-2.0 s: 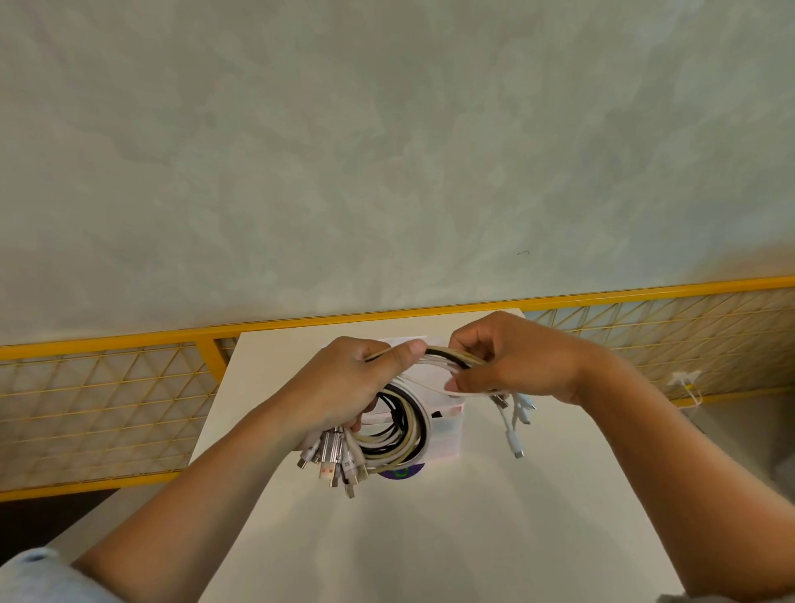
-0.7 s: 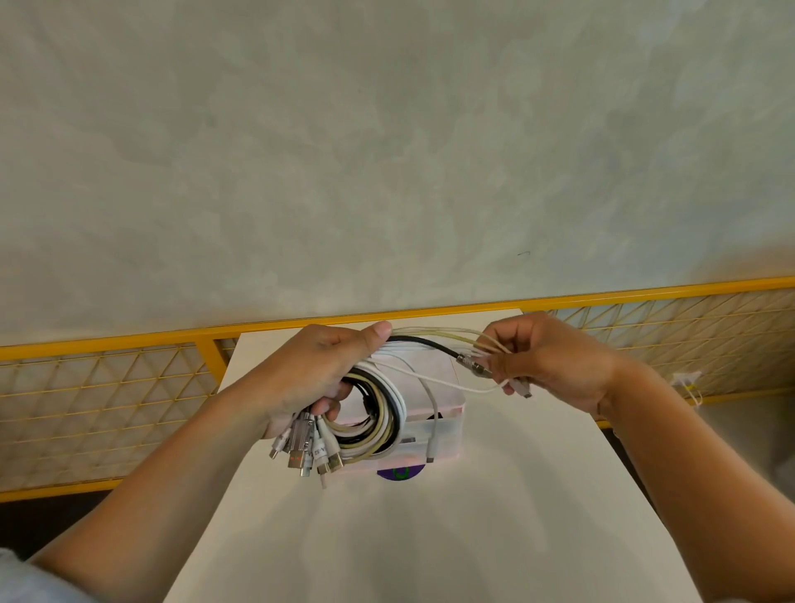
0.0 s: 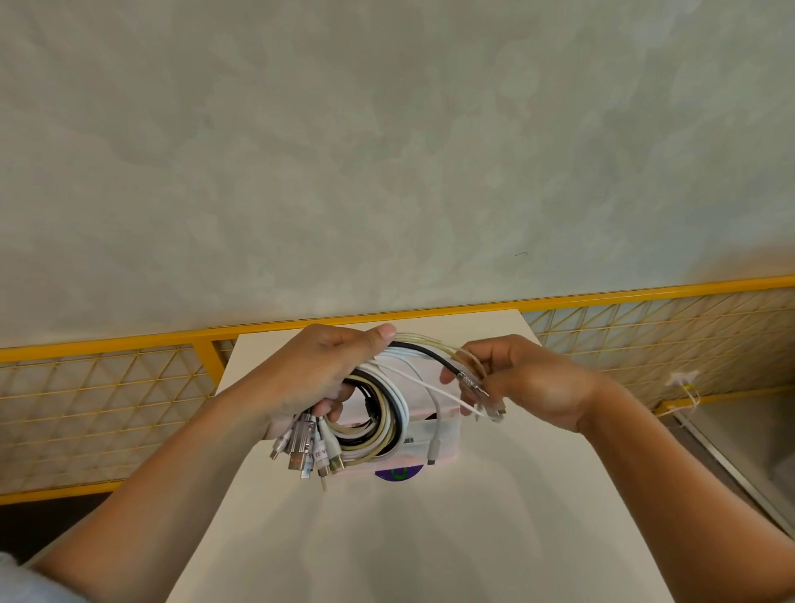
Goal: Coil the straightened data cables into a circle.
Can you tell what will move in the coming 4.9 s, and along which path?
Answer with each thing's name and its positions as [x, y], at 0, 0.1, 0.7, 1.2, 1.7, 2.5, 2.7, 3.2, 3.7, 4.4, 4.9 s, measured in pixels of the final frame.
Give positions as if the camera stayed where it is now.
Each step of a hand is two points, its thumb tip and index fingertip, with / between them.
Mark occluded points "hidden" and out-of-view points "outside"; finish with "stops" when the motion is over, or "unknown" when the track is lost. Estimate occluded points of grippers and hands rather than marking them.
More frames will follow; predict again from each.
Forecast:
bundle of white, beige and black data cables: [366, 405] [368, 407] [371, 406] [376, 406] [390, 388] [405, 367] [409, 382] [401, 394] [403, 409] [402, 410] [409, 396]
left hand: [395, 327]/[400, 365] [401, 330]/[402, 368] [408, 330]/[411, 360] [414, 341]/[398, 375] [414, 314]/[410, 352] [386, 264]/[401, 349] [400, 284]/[431, 358] [410, 286]/[424, 358] [445, 325]/[408, 361] [441, 334]/[398, 368] [433, 315]/[405, 351]
right hand: [486, 404]/[445, 388] [482, 393]/[438, 381] [431, 347]/[428, 354] [431, 350]/[432, 352] [425, 377]/[431, 388] [416, 318]/[396, 335] [417, 338]/[400, 349] [425, 324]/[445, 359] [451, 354]/[457, 360] [454, 369]/[453, 377] [434, 353]/[426, 340]

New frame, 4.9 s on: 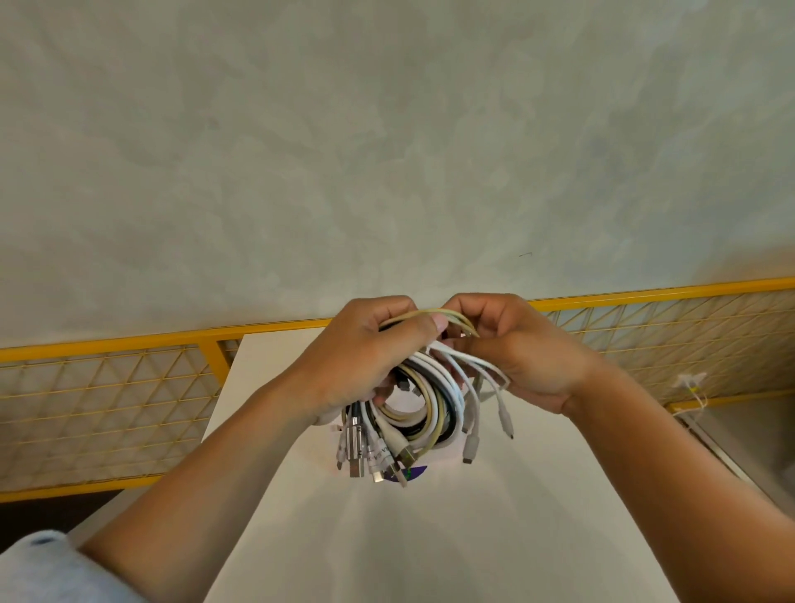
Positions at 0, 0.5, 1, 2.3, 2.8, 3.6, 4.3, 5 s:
bundle of white, beige and black data cables: [412, 397] [415, 382] [412, 396] [408, 395] [392, 408] [376, 423] [393, 433] [391, 436]
left hand: [437, 316]/[409, 352] [427, 297]/[409, 330] [441, 307]/[431, 347] [433, 295]/[400, 354] [428, 313]/[402, 360] [424, 326]/[418, 378] [414, 341]/[429, 359] [414, 343]/[446, 346]
right hand: [438, 354]/[430, 341] [438, 388]/[418, 375] [432, 383]/[413, 369] [411, 401]/[391, 365] [445, 357]/[440, 363] [456, 363]/[438, 349] [448, 325]/[446, 322] [477, 304]/[461, 297]

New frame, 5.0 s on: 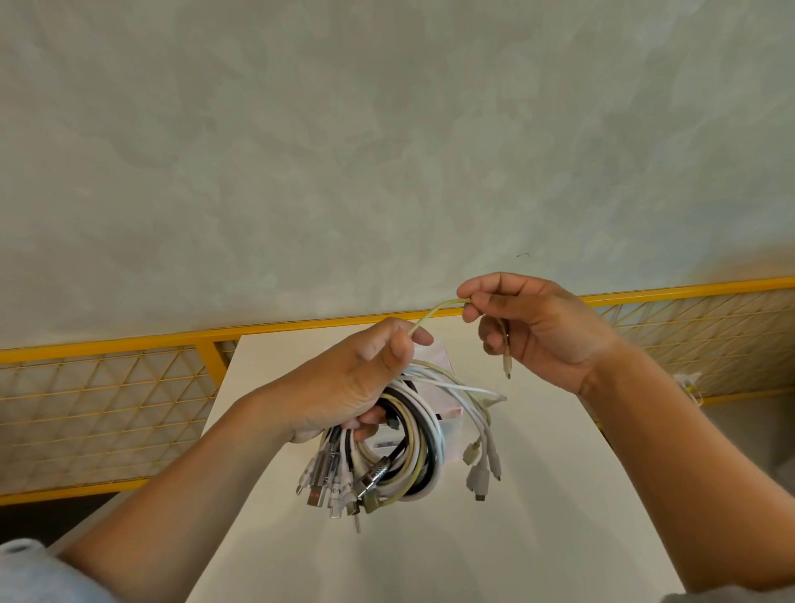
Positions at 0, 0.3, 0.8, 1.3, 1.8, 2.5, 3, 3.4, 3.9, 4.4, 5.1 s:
bundle of white, beige and black data cables: [389, 435] [400, 430] [407, 432] [390, 416] [408, 376] [410, 397] [401, 399] [401, 401] [414, 384] [422, 369] [430, 373]
left hand: [411, 343]/[444, 346] [417, 332]/[456, 297] [440, 338]/[431, 397] [423, 313]/[430, 376] [387, 259]/[372, 331] [448, 359]/[438, 361] [413, 298]/[382, 364] [423, 310]/[396, 368] [430, 288]/[395, 353] [441, 262]/[407, 330] [442, 271]/[413, 336]
right hand: [474, 304]/[458, 298] [465, 334]/[455, 329] [450, 341]/[437, 346] [427, 342]/[425, 369] [439, 318]/[422, 353] [420, 367]/[395, 346] [436, 345]/[427, 372] [456, 398]/[447, 397] [441, 362]/[430, 359] [440, 370]/[413, 349] [463, 403]/[412, 370]

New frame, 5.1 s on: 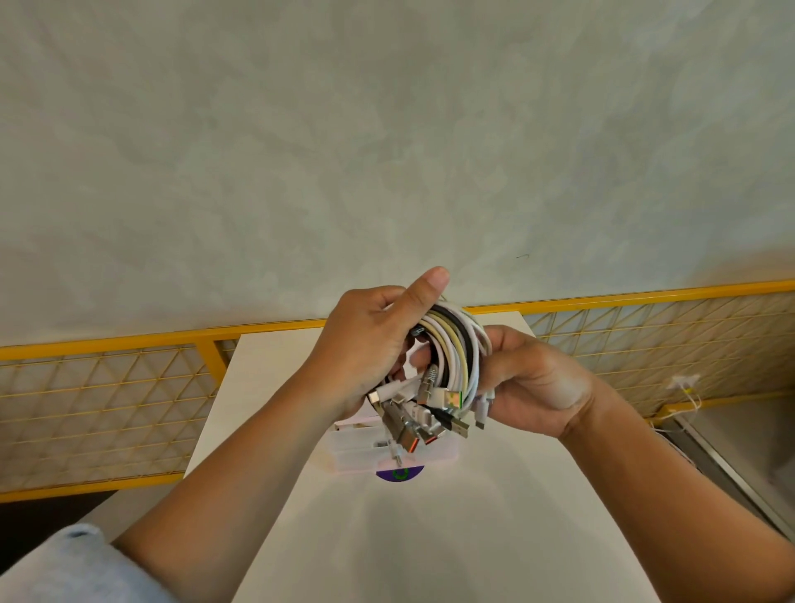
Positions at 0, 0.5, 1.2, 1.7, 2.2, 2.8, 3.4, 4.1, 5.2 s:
bundle of white, beige and black data cables: [431, 372] [425, 387] [400, 390] [407, 375] [419, 361] [425, 372] [430, 369] [443, 373] [419, 380]
left hand: [444, 271]/[415, 336] [444, 291]/[414, 348] [412, 291]/[376, 353] [417, 282]/[402, 340] [427, 261]/[425, 322] [440, 274]/[441, 329] [445, 273]/[446, 316] [455, 273]/[451, 319] [437, 296]/[409, 337]
right hand: [465, 402]/[413, 369] [414, 353]/[415, 383] [449, 377]/[439, 383] [454, 333]/[441, 335] [430, 351]/[409, 333] [432, 379]/[410, 360] [428, 364]/[405, 339] [440, 361]/[421, 340] [424, 361]/[402, 361]

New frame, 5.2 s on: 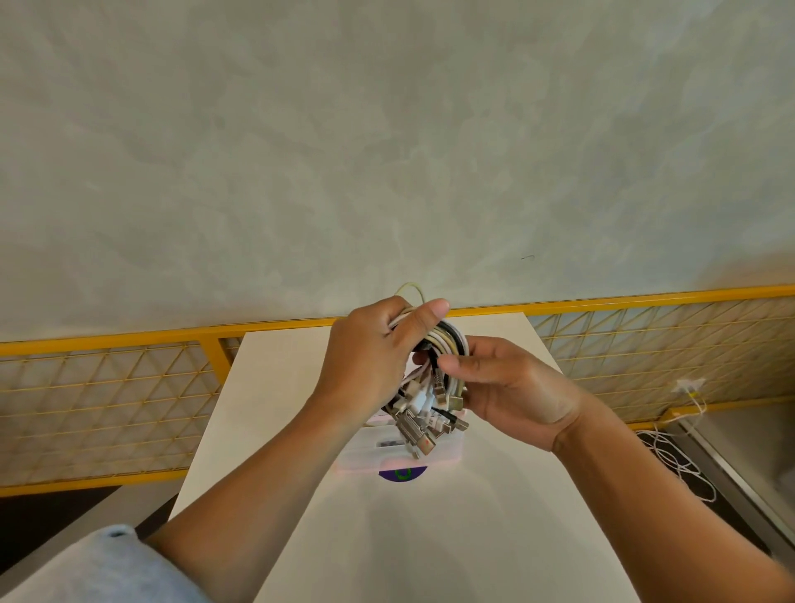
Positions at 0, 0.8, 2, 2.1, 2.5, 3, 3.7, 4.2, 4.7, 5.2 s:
bundle of white, beige and black data cables: [425, 380] [431, 397] [419, 436] [414, 431] [430, 424] [427, 421] [425, 413] [413, 399] [396, 398] [392, 421]
left hand: [444, 296]/[415, 337] [453, 313]/[426, 353] [432, 357]/[424, 362] [420, 344]/[418, 363] [433, 332]/[428, 348] [436, 325]/[428, 337] [435, 316]/[424, 328] [406, 307]/[398, 336] [383, 311]/[366, 340] [375, 367]/[377, 385]
right hand: [430, 362]/[408, 361] [420, 402]/[410, 374] [461, 348]/[452, 359] [468, 358]/[457, 372] [459, 336]/[443, 351] [455, 333]/[440, 337] [443, 368]/[424, 377] [438, 361]/[433, 355] [394, 399]/[385, 393] [390, 340]/[386, 343]

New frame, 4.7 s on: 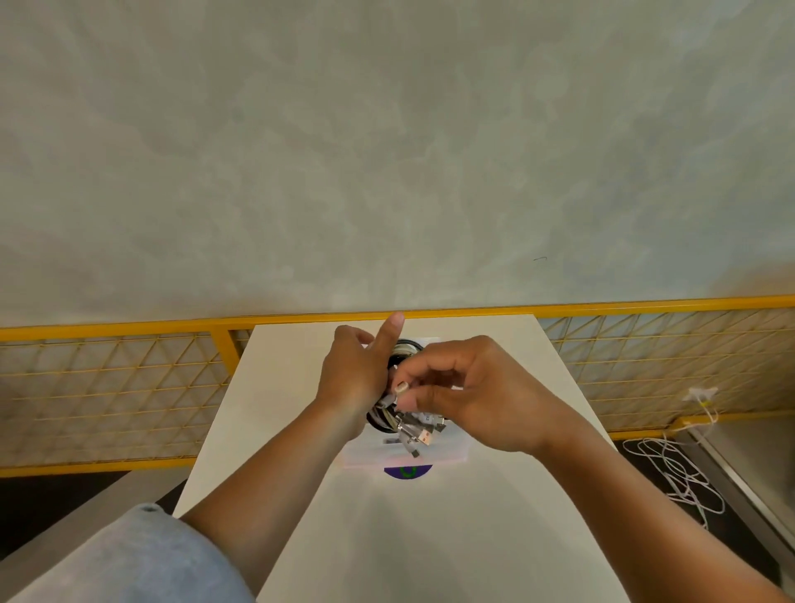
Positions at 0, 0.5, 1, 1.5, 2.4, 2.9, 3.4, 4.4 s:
bundle of white, beige and black data cables: [406, 395] [402, 418] [406, 420] [387, 410] [398, 407] [405, 410] [418, 414] [431, 418]
left hand: [395, 308]/[377, 337] [385, 364]/[387, 382] [396, 336]/[393, 376] [386, 327]/[370, 383] [397, 349]/[391, 363] [402, 344]/[392, 355] [428, 343]/[429, 366] [443, 367]/[451, 368]
right hand: [405, 397]/[396, 390] [404, 337]/[399, 340] [416, 319]/[411, 324] [442, 370]/[432, 329] [428, 342]/[418, 343] [422, 346]/[412, 345] [481, 304]/[475, 300] [482, 328]/[480, 330]

